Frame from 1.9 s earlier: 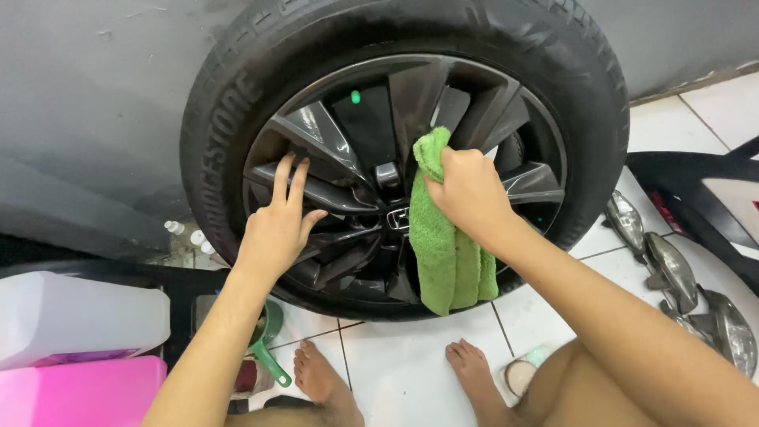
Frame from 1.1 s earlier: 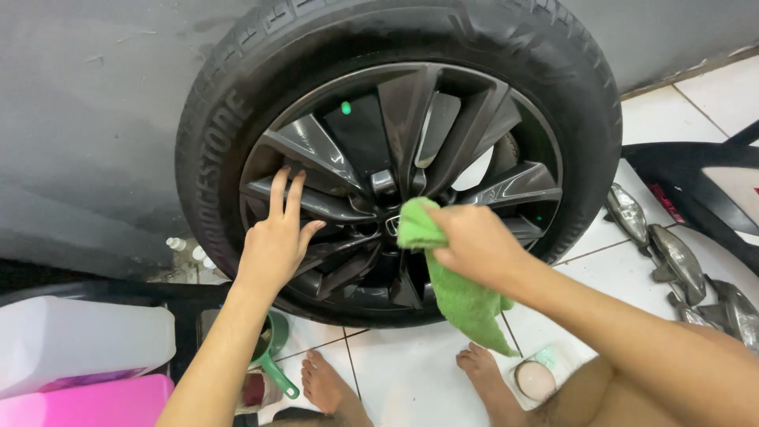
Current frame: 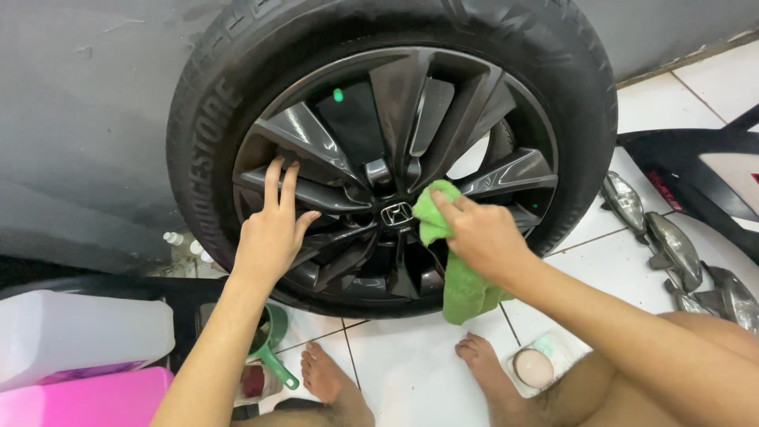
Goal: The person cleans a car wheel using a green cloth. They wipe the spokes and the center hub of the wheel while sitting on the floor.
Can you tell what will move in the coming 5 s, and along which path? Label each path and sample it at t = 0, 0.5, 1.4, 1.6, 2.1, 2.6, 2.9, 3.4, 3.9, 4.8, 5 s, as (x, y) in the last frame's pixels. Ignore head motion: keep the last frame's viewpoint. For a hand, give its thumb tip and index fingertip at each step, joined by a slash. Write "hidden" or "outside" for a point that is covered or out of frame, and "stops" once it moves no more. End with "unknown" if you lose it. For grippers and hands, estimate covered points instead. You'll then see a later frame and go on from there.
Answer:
green microfiber cloth: (460, 255) (426, 265) (419, 271) (413, 259) (414, 272) (422, 270) (420, 274) (440, 272) (457, 262) (443, 258) (450, 260)
right hand: (453, 230)/(433, 195) (420, 271)/(406, 235) (407, 256)/(384, 225) (402, 231)/(391, 192) (401, 245)/(400, 210) (436, 232)/(442, 233) (433, 240)/(439, 236) (445, 239)/(449, 238) (466, 229)/(468, 227) (467, 207)/(483, 211) (463, 205)/(472, 207)

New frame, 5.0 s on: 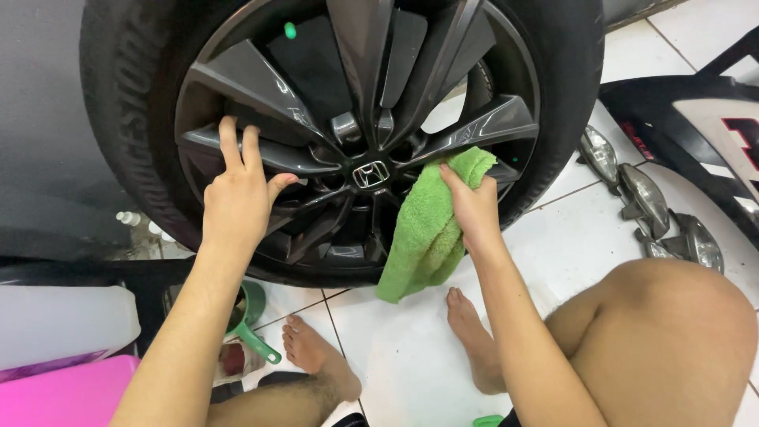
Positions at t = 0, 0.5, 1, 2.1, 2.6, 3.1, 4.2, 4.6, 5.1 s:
green microfiber cloth: (429, 222) (413, 232) (412, 211) (414, 221) (463, 203) (491, 188) (423, 180) (435, 202) (472, 179)
right hand: (441, 162)/(450, 164) (417, 195)/(418, 198) (416, 154)/(434, 162) (395, 174)/(405, 178) (445, 152)/(451, 147) (510, 124)/(519, 126) (440, 109)/(447, 115) (431, 154)/(445, 158) (469, 116)/(472, 119)

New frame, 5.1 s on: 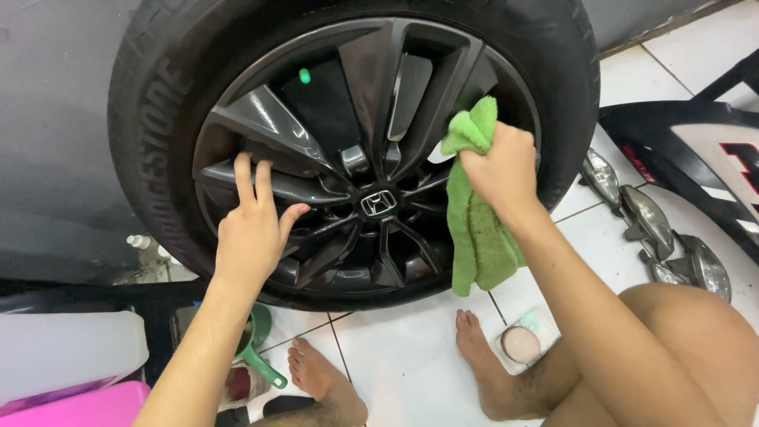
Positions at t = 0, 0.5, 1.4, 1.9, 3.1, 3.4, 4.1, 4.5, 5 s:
green microfiber cloth: (477, 208) (439, 233) (404, 249) (379, 265) (347, 270) (371, 273) (405, 258) (404, 260) (417, 263)
right hand: (473, 147)/(475, 150) (428, 197)/(446, 198) (401, 257)/(400, 231) (389, 270)/(377, 239) (348, 253)/(346, 218) (361, 252)/(355, 213) (401, 236)/(400, 207) (415, 253)/(399, 212) (418, 236)/(416, 238)

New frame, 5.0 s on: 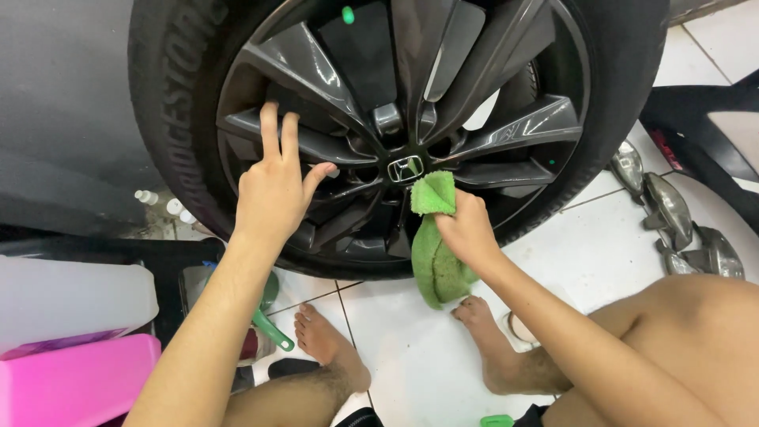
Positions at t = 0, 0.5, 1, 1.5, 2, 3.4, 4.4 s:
green microfiber cloth: (435, 237) (432, 230) (444, 240) (441, 253) (439, 246) (448, 254) (460, 260)
right hand: (439, 210)/(436, 211) (442, 235)/(439, 201) (452, 238)/(448, 231) (457, 249)/(450, 236) (453, 238)/(449, 229) (464, 245)/(461, 240) (479, 252)/(478, 242)

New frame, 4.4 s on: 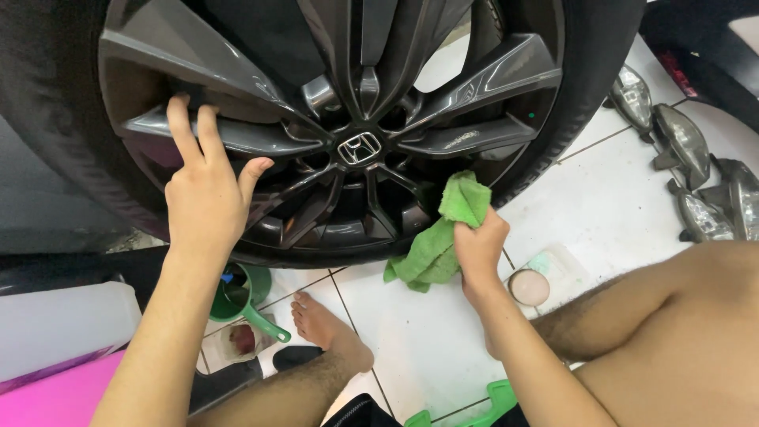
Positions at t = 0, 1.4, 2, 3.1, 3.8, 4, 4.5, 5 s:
green microfiber cloth: (445, 232) (415, 235) (399, 229) (391, 238) (387, 234) (397, 250) (395, 257) (388, 264)
right hand: (464, 222)/(463, 211) (425, 234)/(431, 219) (398, 220)/(407, 206) (396, 236)/(398, 230) (396, 236)/(398, 242) (410, 241)/(405, 241) (409, 248)/(405, 252) (399, 268)/(395, 267)

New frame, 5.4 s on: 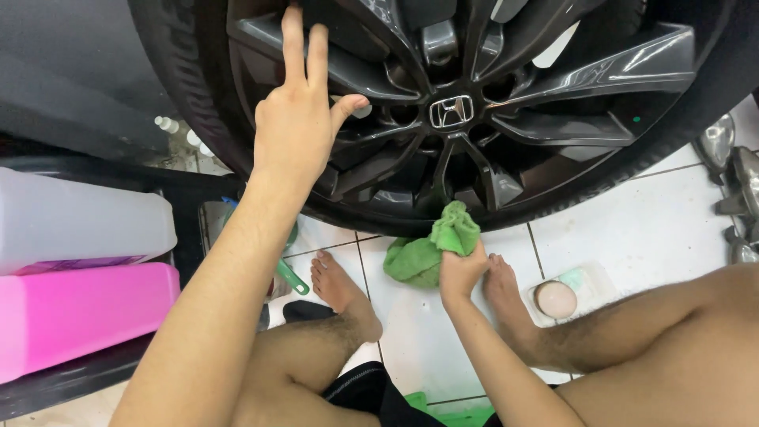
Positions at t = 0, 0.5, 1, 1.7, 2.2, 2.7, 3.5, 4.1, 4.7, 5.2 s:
green microfiber cloth: (434, 246) (432, 241) (436, 231) (431, 215) (431, 212) (448, 189) (440, 189) (415, 202) (407, 188) (408, 212)
right hand: (454, 246)/(460, 228) (437, 235)/(440, 238) (442, 225)/(446, 224) (436, 206)/(443, 212) (444, 196)/(451, 217) (442, 184)/(450, 206) (442, 178)/(445, 188) (421, 199)/(425, 209) (414, 182)/(418, 192) (414, 207)/(426, 172)

